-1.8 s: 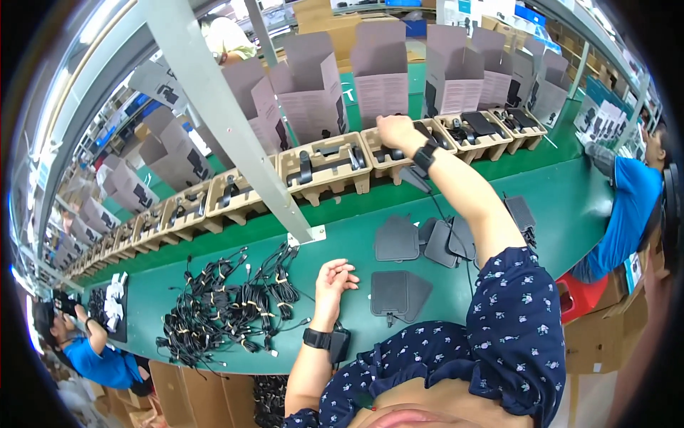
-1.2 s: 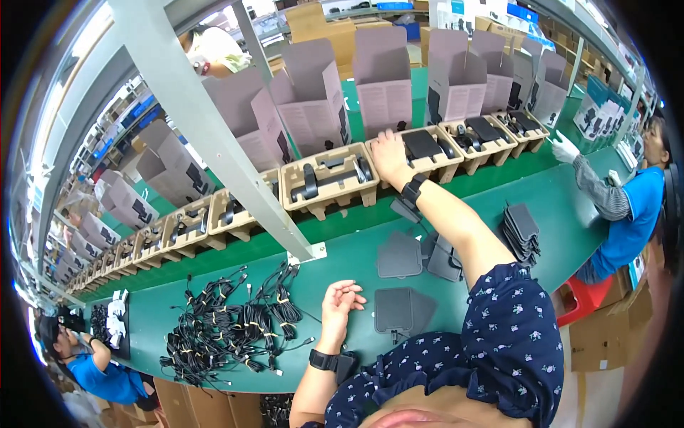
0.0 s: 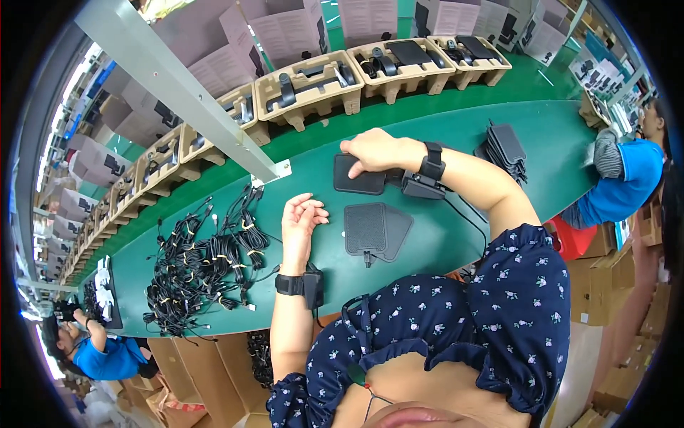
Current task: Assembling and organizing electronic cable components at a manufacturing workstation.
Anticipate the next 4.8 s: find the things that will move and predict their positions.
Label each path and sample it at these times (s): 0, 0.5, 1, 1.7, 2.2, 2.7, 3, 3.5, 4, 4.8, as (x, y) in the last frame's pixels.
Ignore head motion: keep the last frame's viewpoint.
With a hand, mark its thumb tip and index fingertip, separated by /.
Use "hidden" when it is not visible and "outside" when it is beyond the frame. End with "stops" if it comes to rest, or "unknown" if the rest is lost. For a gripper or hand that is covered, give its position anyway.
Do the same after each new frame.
dark gray square pad: (359, 174) (318, 58) (319, 66) (381, 53) stops
coiled black USB cable: (251, 234) (251, 234) (251, 234) (267, 224) (301, 161) (307, 155) (311, 151) (327, 62) (314, 60) (330, 59)
left hand: (312, 205)/(312, 195) (317, 209)/(318, 199) (325, 204)/(326, 194) (329, 195)/(324, 182) (304, 193)/(305, 187) (325, 198)/(337, 206) (310, 197)/(318, 192) (320, 196)/(324, 193) (328, 201)/(331, 198) (331, 202)/(333, 199)
right hand: (354, 177)/(354, 153) (322, 48)/(335, 44) (312, 89)/(305, 82) (286, 217)/(270, 207) (307, 172)/(289, 154) (339, 217)/(301, 210) (324, 151)/(308, 141) (320, 55)/(329, 51) (324, 56)/(329, 56) (332, 59)/(341, 51)

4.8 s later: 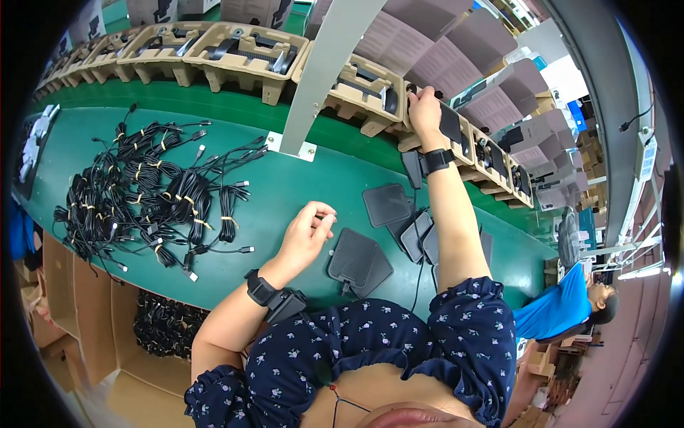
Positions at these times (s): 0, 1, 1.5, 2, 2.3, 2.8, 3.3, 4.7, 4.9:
coiled black USB cable: (413, 92) (455, 122) stops
dark gray square pad: (386, 204) (372, 199) (399, 70) (394, 83) (403, 87) stops
coiled black USB cable: (228, 216) (228, 216) (228, 216) (228, 216) (228, 216) (254, 201) (339, 160) (406, 78) (390, 74)
left hand: (333, 218)/(333, 214) (321, 206)/(323, 203) (322, 208)/(324, 205) (333, 209)/(332, 204) (337, 201)/(338, 191) (341, 180)/(345, 169) (324, 171)/(334, 172) (315, 193)/(316, 179) (311, 196)/(311, 182)
right hand: (413, 93)/(425, 94) (384, 213)/(376, 176) (409, 68)/(408, 68) (394, 82)/(411, 72) (277, 174)/(259, 170) (268, 207)/(261, 191) (348, 148)/(332, 156) (399, 78)/(403, 74) (385, 72)/(390, 74)

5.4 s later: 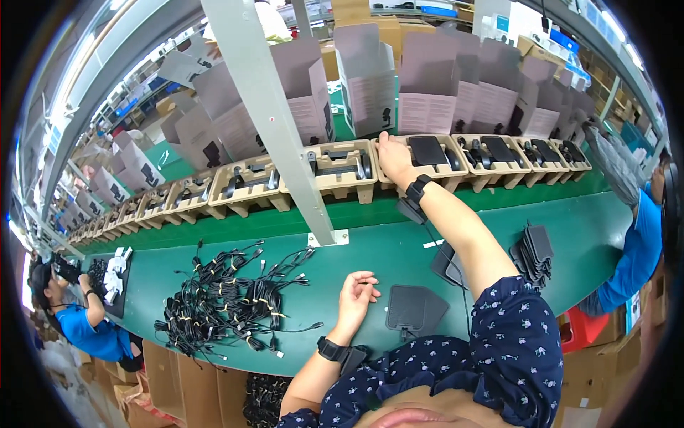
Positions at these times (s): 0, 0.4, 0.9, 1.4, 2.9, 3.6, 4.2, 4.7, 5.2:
coiled black USB cable: (383, 143) (386, 147) (390, 153) (405, 166) (405, 166) hidden hidden hidden hidden
dark gray square pad: (407, 308) (407, 308) (407, 308) (407, 308) (368, 144) (361, 160) (356, 200) hidden hidden
right hand: (383, 144)/(387, 139) (375, 154)/(378, 150) (382, 160)/(389, 154) (411, 307)/(380, 267) (376, 127)/(380, 125) (373, 151)/(370, 140) (308, 277)/(300, 281) (291, 311)/(290, 308) (296, 308)/(293, 303)

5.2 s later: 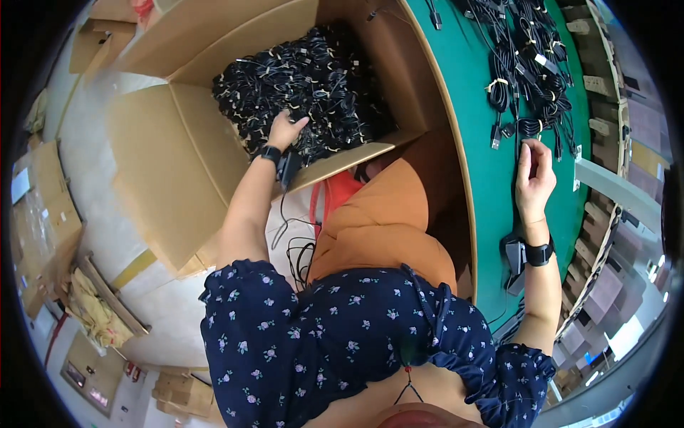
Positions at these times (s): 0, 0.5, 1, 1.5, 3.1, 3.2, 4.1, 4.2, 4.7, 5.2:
bunch of black coiled cables: hidden (324, 80) (325, 77) (329, 70) (556, 133) (553, 133) (562, 148) stops
dark gray square pad: (525, 291) (525, 291) (525, 291) (525, 291) (525, 291) (525, 291) (534, 281) (538, 281) (591, 282) (629, 222)
left hand: (308, 120)/(291, 118) (343, 82)/(303, 83) (350, 72)/(318, 81) (344, 70)/(315, 84) (581, 117)/(573, 80) (578, 119)/(572, 79) (541, 253)/(571, 248) (527, 255)/(544, 250) (574, 238)/(574, 230) (558, 216)/(557, 209)
right hand: (525, 148)/(528, 142) (531, 160)/(534, 154) (531, 164)/(536, 157) (530, 162)/(532, 156) (581, 242)/(585, 235) (579, 249)/(583, 242) (524, 269)/(541, 262) (532, 272)/(544, 266) (592, 274)/(596, 268) (635, 219)/(639, 215)

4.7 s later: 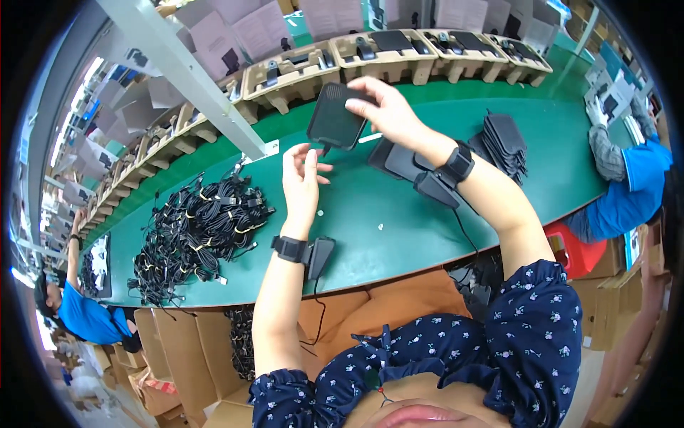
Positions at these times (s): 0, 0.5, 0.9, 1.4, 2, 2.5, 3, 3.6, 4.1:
dark gray square pad: (340, 116) (313, 50) (325, 57) (347, 49) stops
coiled black USB cable: hidden hidden hidden hidden (217, 153) (278, 103) (297, 117) (307, 128) hidden
left hand: (314, 155)/(314, 150) (318, 163)/(314, 164) (319, 156)/(315, 157) (330, 163)/(318, 144) (293, 147)/(304, 138) (268, 157)/(242, 153) (277, 160)/(276, 156) (288, 152)/(298, 142) (311, 161)/(322, 159)
right hand: (347, 104)/(345, 95) (301, 32)/(301, 24) (307, 57)/(306, 47) (184, 207)/(177, 196) (222, 165)/(217, 144) (285, 108)/(282, 100) (296, 117)/(296, 111) (300, 136)/(298, 127) (304, 156)/(284, 143)

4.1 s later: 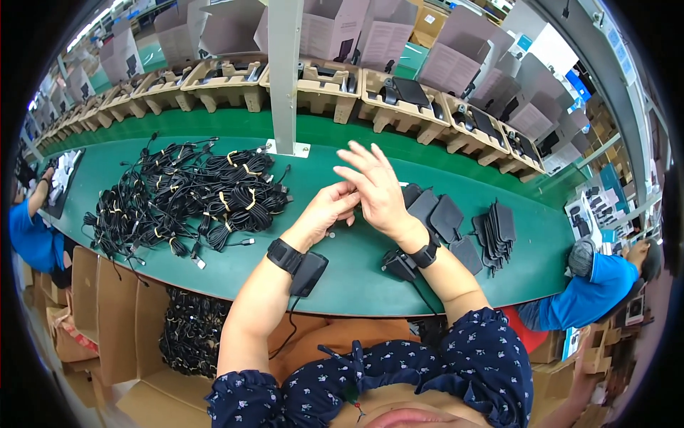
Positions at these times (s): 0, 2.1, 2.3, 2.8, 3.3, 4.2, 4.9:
coiled black USB cable: hidden (323, 215) (322, 213) (327, 187) (458, 107) (457, 107) (454, 102)
left hand: (360, 190)/(367, 192) (333, 185)/(341, 191) (328, 183)/(337, 186) (328, 189)/(329, 182) (326, 190)/(322, 200) (304, 187)/(303, 199) unknown
right hand: (357, 182)/(349, 160) (325, 207)/(319, 179) (322, 206)/(324, 182) (336, 194)/(341, 182) (461, 109)/(460, 100) (458, 110)/(460, 112) (459, 109)/(459, 106)

